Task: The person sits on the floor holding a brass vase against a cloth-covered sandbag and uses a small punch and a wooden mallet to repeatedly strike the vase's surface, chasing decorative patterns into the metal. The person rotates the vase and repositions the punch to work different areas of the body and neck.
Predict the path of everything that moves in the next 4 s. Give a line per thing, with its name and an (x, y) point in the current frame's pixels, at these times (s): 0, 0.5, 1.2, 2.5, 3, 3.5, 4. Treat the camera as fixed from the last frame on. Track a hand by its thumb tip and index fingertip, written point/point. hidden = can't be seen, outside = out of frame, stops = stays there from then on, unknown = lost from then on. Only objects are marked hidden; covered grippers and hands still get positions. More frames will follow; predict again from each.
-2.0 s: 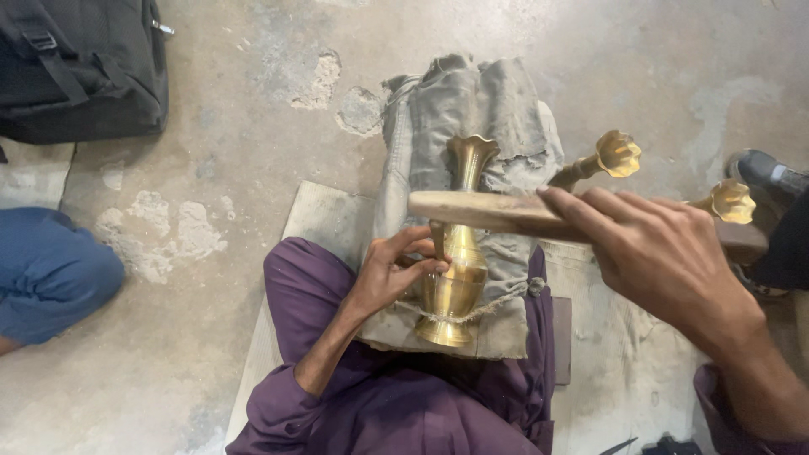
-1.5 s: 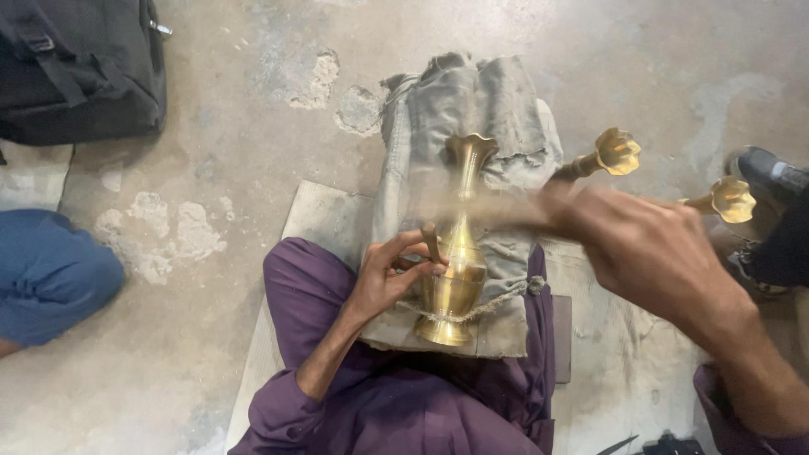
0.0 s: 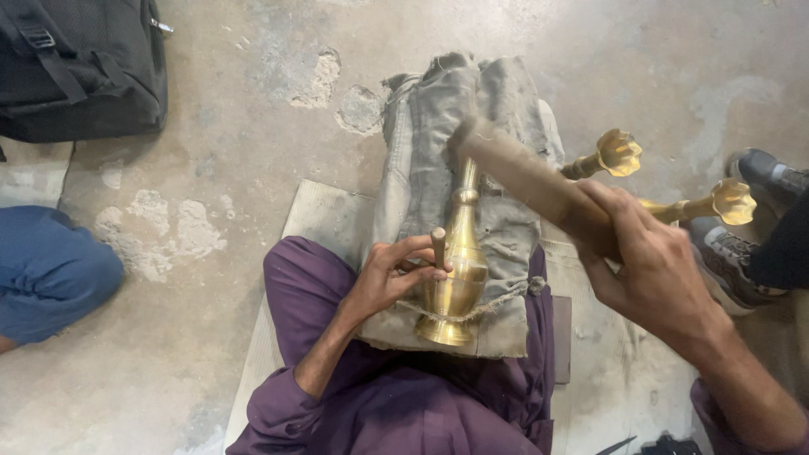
wooden mallet stick: (562, 202) (562, 224) (568, 271) (622, 343) (581, 280) (574, 297) (598, 298)
small metal punch: (439, 250) (443, 255) (407, 245) (419, 205) (501, 232) (506, 255) (506, 257)
left hand: (439, 274)/(444, 236) (438, 276)/(448, 243) (417, 260)/(419, 234) (426, 232)/(418, 197) (477, 255)/(503, 227) (474, 268)/(513, 249) (475, 270)/(514, 249)
right hand: (587, 235)/(586, 179) (590, 240)/(584, 192) (572, 298)/(586, 255) (521, 326)/(550, 318) (534, 325)/(545, 310) (551, 331)/(576, 307) (566, 326)/(598, 300)

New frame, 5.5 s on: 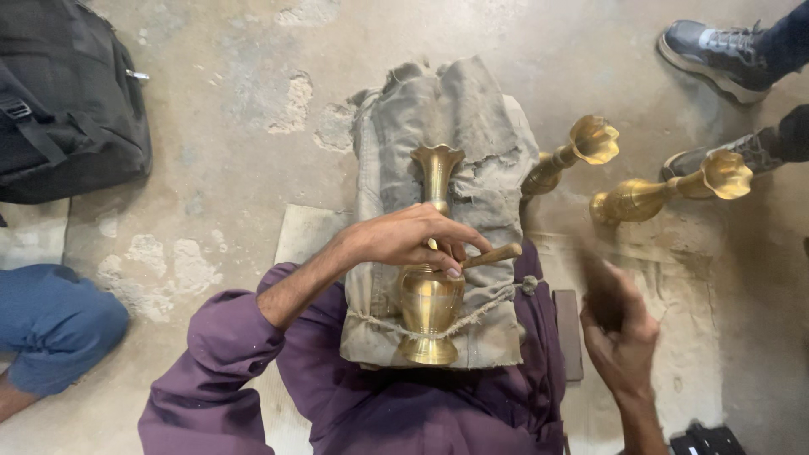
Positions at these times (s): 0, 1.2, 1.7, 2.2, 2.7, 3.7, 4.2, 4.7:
wooden mallet stick: (600, 288) (657, 255) (597, 251) (607, 250) (597, 228) (562, 197) (496, 122) (561, 159)
small metal punch: (489, 258) (479, 245) (480, 247) (472, 241) (463, 234) (405, 224) (407, 224) (400, 233)
left hand: (459, 271)/(492, 245) (454, 264)/(482, 230) (453, 265)/(483, 232) (451, 266)/(474, 230) (446, 262)/(464, 223) (419, 250)/(406, 216) (419, 251)/(405, 220) (423, 250)/(402, 225)
right hand: (584, 304)/(610, 267) (607, 296)/(633, 271) (601, 288)/(621, 243) (604, 281)/(626, 231) (605, 267)/(610, 211) (579, 238)/(575, 175) (523, 173)/(492, 114) (579, 179)/(528, 140)

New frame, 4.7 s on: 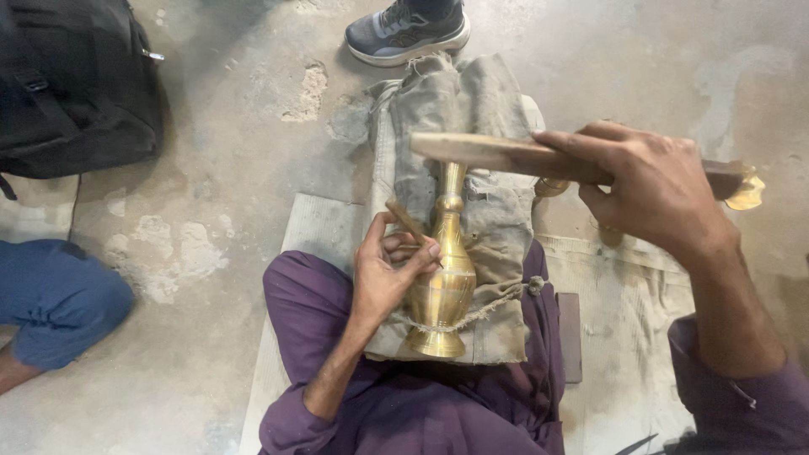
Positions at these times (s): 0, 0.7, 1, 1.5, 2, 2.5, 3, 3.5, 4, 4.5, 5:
wooden mallet stick: (575, 162) (505, 143) (509, 136) (528, 136) (552, 137) (565, 146) (577, 151) (580, 157) (587, 173) stops
small metal punch: (410, 227) (405, 230) (407, 227) (411, 223) (415, 219) (416, 216) (426, 212) (433, 209) (444, 207) (452, 211) (453, 208)
left hand: (431, 245)/(412, 219) (429, 244)/(404, 225) (432, 244)/(409, 220) (433, 243)/(409, 213) (438, 242)/(415, 210) (440, 242)/(419, 208) (444, 239)/(427, 204) (449, 240)/(435, 205) (453, 241)/(438, 198) (456, 244)/(449, 200) (455, 243)/(448, 199)
right hand: (592, 182)/(544, 141) (531, 149)/(467, 118) (524, 139)/(457, 114) (538, 135)/(464, 113) (564, 146)/(488, 114) (564, 151)/(494, 126) (569, 162)/(516, 127) (577, 171)/(531, 136) (598, 192)/(551, 142) (598, 208)/(569, 152) (595, 210)/(570, 146)

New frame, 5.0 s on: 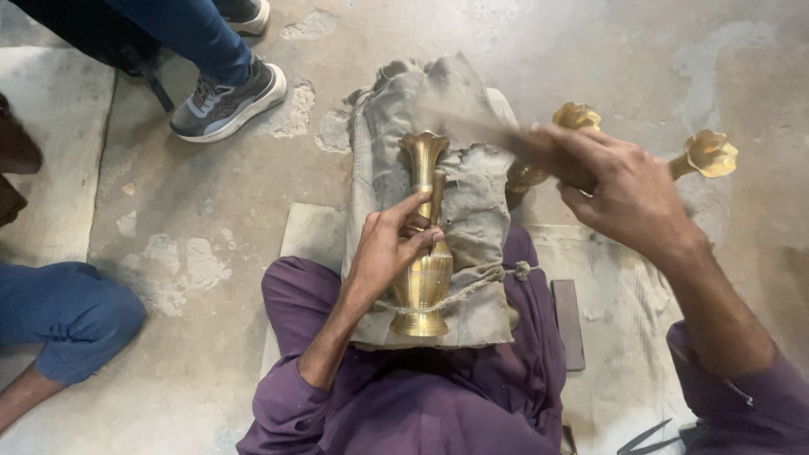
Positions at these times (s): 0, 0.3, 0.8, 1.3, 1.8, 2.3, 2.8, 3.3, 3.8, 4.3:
wooden mallet stick: (556, 154) (555, 156) (563, 175) (568, 180) (570, 189) (566, 188) (573, 209) (568, 195) (569, 209) (561, 203)
small metal punch: (436, 202) (437, 203) (440, 207) (442, 209) (445, 211) (447, 221) (443, 221) (437, 223) (439, 225) (442, 228)
left hand: (441, 236)/(432, 195) (442, 235)/(433, 194) (443, 236)/(434, 194) (445, 240)/(438, 195) (447, 241)/(440, 197) (443, 246)/(444, 202) (443, 247)/(441, 207) (440, 249)/(437, 206) (442, 254)/(438, 210) (440, 254)/(442, 215)
right hand: (572, 191)/(538, 131) (569, 195)/(528, 149) (572, 210)/(543, 154) (575, 212)/(551, 158) (575, 219)/(553, 167) (571, 225)/(556, 179) (582, 228)/(566, 179) (584, 228)/(578, 169) (574, 228)/(566, 176) (573, 227)/(561, 176)

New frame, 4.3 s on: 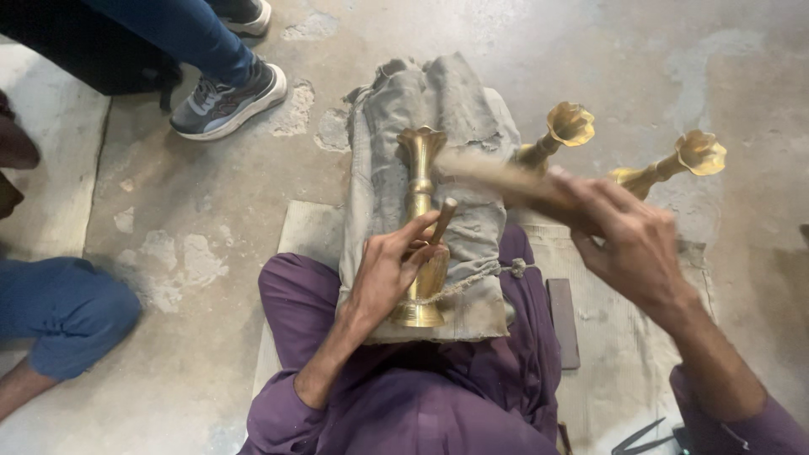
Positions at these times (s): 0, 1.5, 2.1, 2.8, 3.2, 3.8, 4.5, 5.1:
wooden mallet stick: (556, 200) (557, 207) (559, 213) (568, 232) (643, 253) (566, 255) (589, 249) (574, 257)
small metal punch: (440, 225) (430, 236) (431, 244) (424, 248) (362, 223) (451, 237) (462, 243) (467, 246)
left hand: (437, 251)/(439, 211) (435, 258)/(425, 220) (437, 263)/(427, 229) (434, 266)/(421, 233) (382, 241)/(349, 203) (441, 260)/(453, 224) (446, 266)/(465, 226) (448, 267)/(470, 230)
right hand: (568, 224)/(557, 173) (573, 228)/(568, 178) (575, 240)/(558, 201) (579, 243)/(569, 205) (553, 285)/(583, 254) (526, 311)/(534, 295) (540, 288)/(554, 288) (543, 291)/(554, 271)

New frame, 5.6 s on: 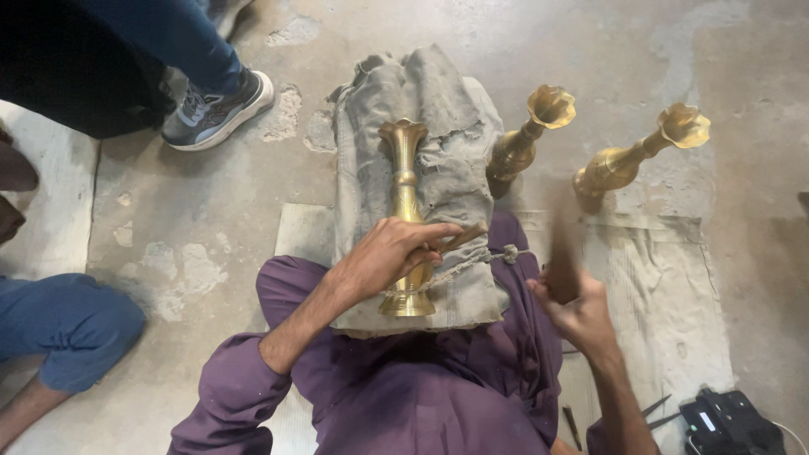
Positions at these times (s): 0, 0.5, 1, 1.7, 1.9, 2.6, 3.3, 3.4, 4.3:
wooden mallet stick: (564, 250) (568, 262) (582, 262) (596, 280) (593, 279) (594, 281) (564, 229) (573, 237) (547, 245)
small metal punch: (460, 239) (462, 249) (462, 252) (467, 259) (465, 263) (461, 263) (437, 244) (442, 250) (445, 256)
left hand: (440, 260)/(459, 226) (440, 266)/(464, 233) (441, 270)/(464, 239) (437, 272)/(467, 247) (439, 275)/(464, 251) (437, 279)/(462, 250) (425, 265)/(436, 230) (427, 270)/(439, 236) (431, 275)/(450, 243)
right hand: (533, 285)/(546, 269) (536, 292)/(548, 277) (545, 294)/(557, 279) (551, 299)/(563, 284) (555, 298)/(566, 283) (555, 299)/(567, 284) (561, 257)/(573, 232) (560, 268)/(563, 234) (553, 263)/(564, 239)

